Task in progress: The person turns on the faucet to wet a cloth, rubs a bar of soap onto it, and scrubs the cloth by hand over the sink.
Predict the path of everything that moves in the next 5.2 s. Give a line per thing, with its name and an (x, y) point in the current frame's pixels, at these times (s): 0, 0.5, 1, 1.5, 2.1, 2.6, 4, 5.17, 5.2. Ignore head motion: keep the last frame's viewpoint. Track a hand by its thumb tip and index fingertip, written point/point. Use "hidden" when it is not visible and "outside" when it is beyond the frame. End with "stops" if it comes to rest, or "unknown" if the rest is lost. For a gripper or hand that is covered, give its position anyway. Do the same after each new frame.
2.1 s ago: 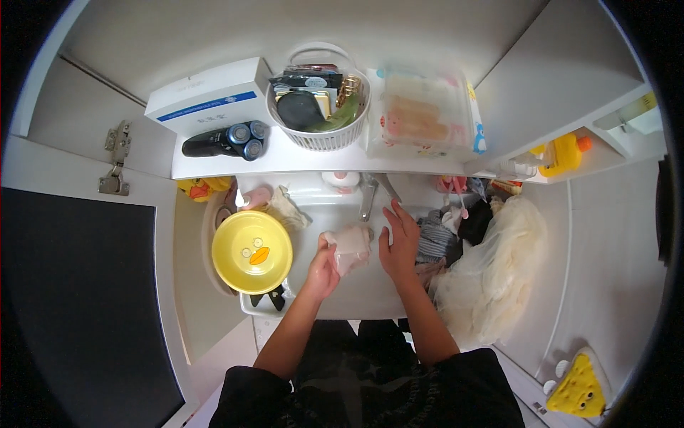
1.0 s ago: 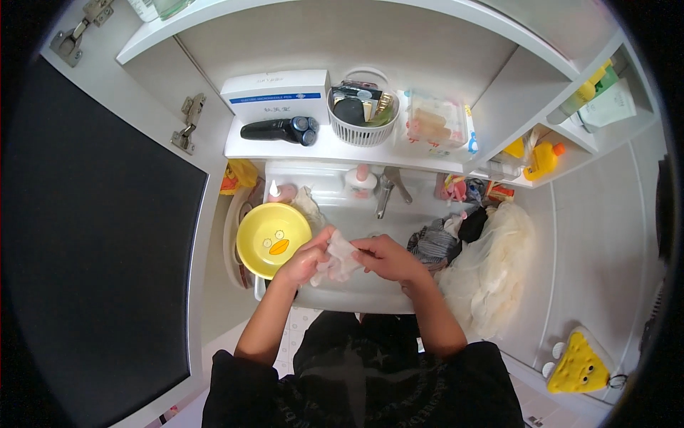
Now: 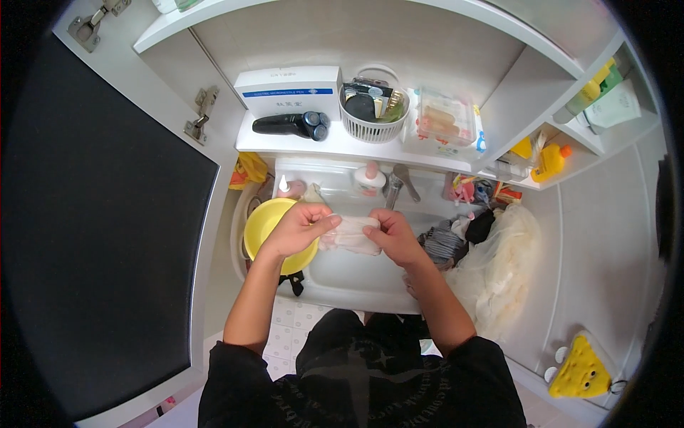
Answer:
pale pink cloth: (351, 234) (350, 232) (353, 236) (366, 241) (378, 250) (386, 253) (385, 249) (361, 259) (359, 259)
yellow soap bar: (522, 148) (522, 148) (522, 148) (522, 148) (522, 148) (523, 143) (446, 239) (384, 257) (383, 263)
left hand: (338, 220)/(334, 229) (336, 212)/(336, 218) (338, 208)/(338, 221) (352, 214)/(349, 233) (370, 220)/(376, 232) (377, 226)/(382, 239) (377, 238)/(375, 228) (352, 267)/(357, 239) (352, 267)/(357, 239)
right hand: (364, 229)/(368, 234) (364, 232)/(371, 236) (366, 244)/(375, 247) (380, 238)/(385, 241) (490, 206)/(499, 187) (516, 156)/(514, 128) (438, 251)/(456, 229) (389, 270)/(393, 244) (388, 276)/(390, 249)

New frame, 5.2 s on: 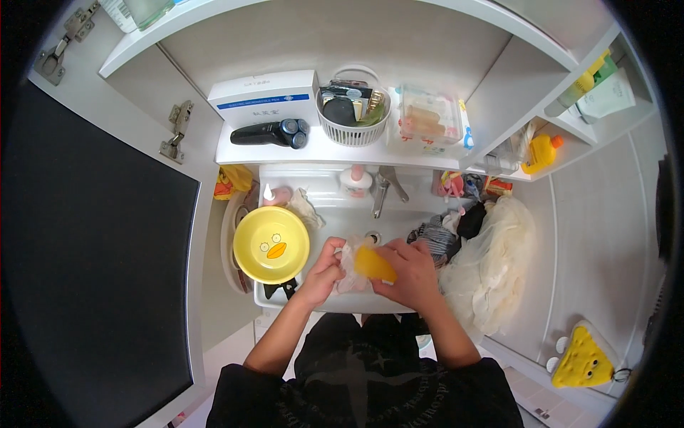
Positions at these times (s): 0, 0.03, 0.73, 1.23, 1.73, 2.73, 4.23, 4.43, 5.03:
pale pink cloth: (352, 265) (349, 265) (360, 260) (361, 265) (363, 256) (367, 261) (377, 267) (378, 264) (362, 264)
yellow soap bar: (374, 264) (373, 270) (375, 275) (386, 260) (376, 275) (389, 263) (512, 140) stops
left hand: (342, 274)/(346, 245) (343, 274)/(346, 245) (349, 277)/(356, 249) (348, 271)/(357, 249) (351, 260)/(360, 247) (330, 238)/(365, 244) (336, 241)/(364, 246) (337, 240)/(365, 244) (362, 244)/(367, 243)
right hand: (380, 275)/(383, 249) (380, 282)/(380, 254) (381, 287)/(383, 261) (386, 277)/(394, 252) (381, 288)/(385, 262) (393, 276)/(396, 251) (505, 150)/(505, 121) (506, 149)/(509, 124) (379, 256)/(377, 242)

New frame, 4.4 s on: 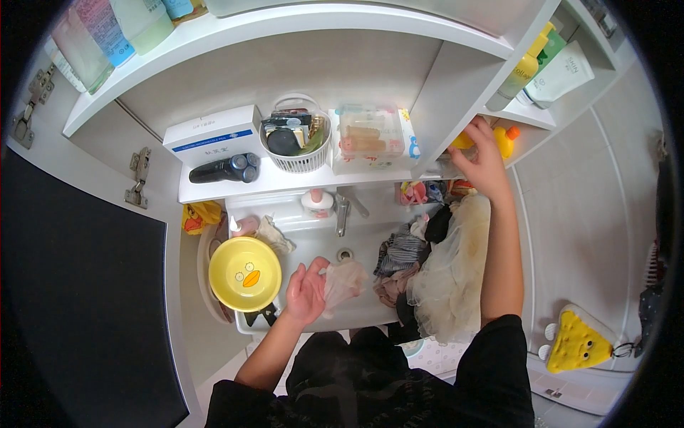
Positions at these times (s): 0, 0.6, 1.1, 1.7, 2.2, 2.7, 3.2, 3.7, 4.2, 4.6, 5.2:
pale pink cloth: (343, 282) (328, 284) (334, 281) (331, 278) (328, 292) (324, 293) (314, 289) (303, 286) (336, 298) (304, 290) (338, 302)
left hand: (299, 264)/(327, 265) (324, 266)/(330, 264) (320, 274)/(319, 277) (322, 276)/(315, 279) (329, 264)/(321, 274) (334, 266)/(325, 275) (338, 273)/(328, 282) (339, 277)/(331, 284) (340, 277)/(332, 286) (340, 279)/(337, 283) (339, 272)/(334, 282)
right hand: (456, 151)/(456, 125) (344, 274)/(340, 261) (346, 266)/(342, 274) (340, 270)/(346, 277) (330, 263)/(322, 272) (331, 270)/(323, 278) (329, 269)/(325, 279) (332, 267)/(325, 276) (332, 272)/(326, 280) (334, 268)/(327, 279) (332, 266)/(328, 282)

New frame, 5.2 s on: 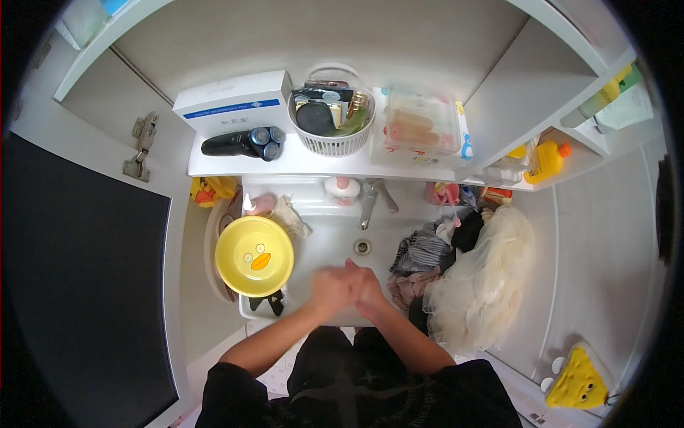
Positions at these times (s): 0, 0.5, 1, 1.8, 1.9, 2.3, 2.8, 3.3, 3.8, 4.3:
pale pink cloth: (352, 301) (317, 284) (312, 275) (348, 290) (350, 279) (347, 277) (346, 272) (345, 274) (337, 274) (337, 296)
left hand: (358, 269)/(351, 278) (361, 271)/(354, 280) (361, 265)/(354, 276) (354, 258)/(345, 269) (344, 250)/(335, 262) (340, 257)/(342, 265) (322, 244)/(329, 255) (324, 243)/(323, 260) (323, 245)/(321, 259) (344, 258)/(338, 267)
right hand: (350, 261)/(344, 278) (357, 257)/(348, 273) (357, 257)/(350, 270) (357, 263)/(346, 275) (360, 259)/(349, 270) (360, 266)/(356, 269) (365, 265)/(362, 260) (364, 266)/(361, 261) (349, 260)/(338, 263) (341, 258)/(332, 272)

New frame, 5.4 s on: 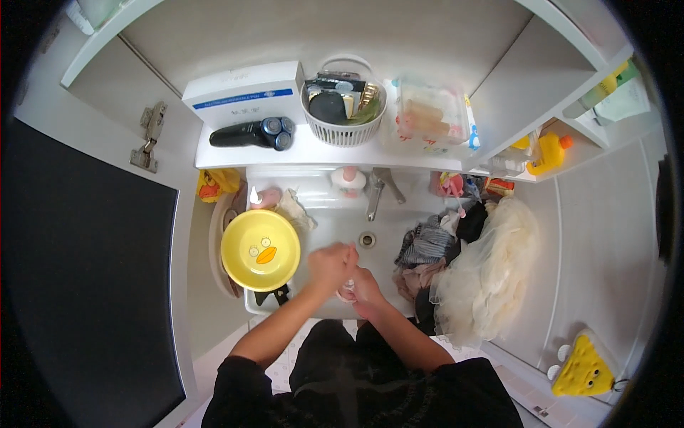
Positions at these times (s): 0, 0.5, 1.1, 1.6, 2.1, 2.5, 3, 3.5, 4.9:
pale pink cloth: (347, 291) (349, 292) (344, 288) hidden hidden hidden (347, 271) (348, 265) (352, 270)
left hand: (357, 263)/(352, 269) (358, 256)/(354, 262) (358, 253)/(351, 262) (364, 271)/(359, 274) (363, 255)/(356, 264) (368, 266)/(366, 266) (342, 233)/(336, 247) (345, 245)/(339, 250) (329, 237)/(330, 257)
right hand: (351, 259)/(343, 275) (349, 266)/(343, 276) (348, 265)/(339, 279) (351, 259)/(343, 274) (359, 253)/(351, 277) (358, 257)/(349, 276) (361, 255)/(349, 267) (358, 273)/(362, 271) (369, 251)/(357, 258)

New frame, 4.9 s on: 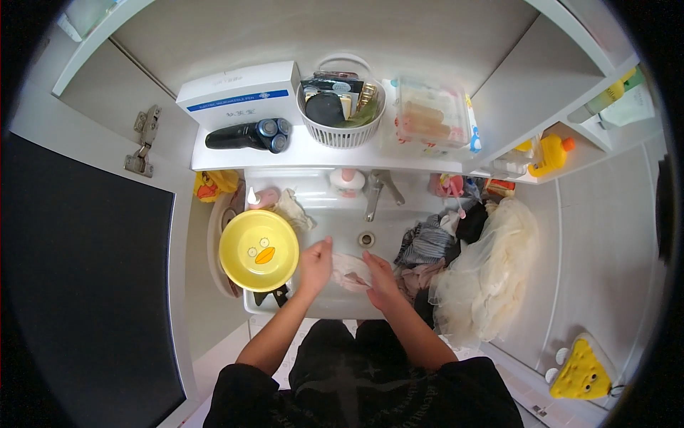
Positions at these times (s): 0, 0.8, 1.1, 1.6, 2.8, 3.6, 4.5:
pale pink cloth: (351, 272) (344, 285) (345, 287) hidden (353, 256) (361, 246) (362, 246)
left hand: (327, 239)/(328, 258) (353, 258)/(350, 262) (358, 259)/(356, 262) (369, 276)/(368, 280) (350, 254)/(351, 243) (356, 241)/(359, 231) (359, 243)/(360, 231)
right hand: (367, 252)/(355, 259) (355, 259)/(343, 263) (353, 259)/(343, 267) (359, 267)/(349, 268) (389, 214)/(405, 189) (380, 187)/(382, 173) (379, 183)/(385, 178)

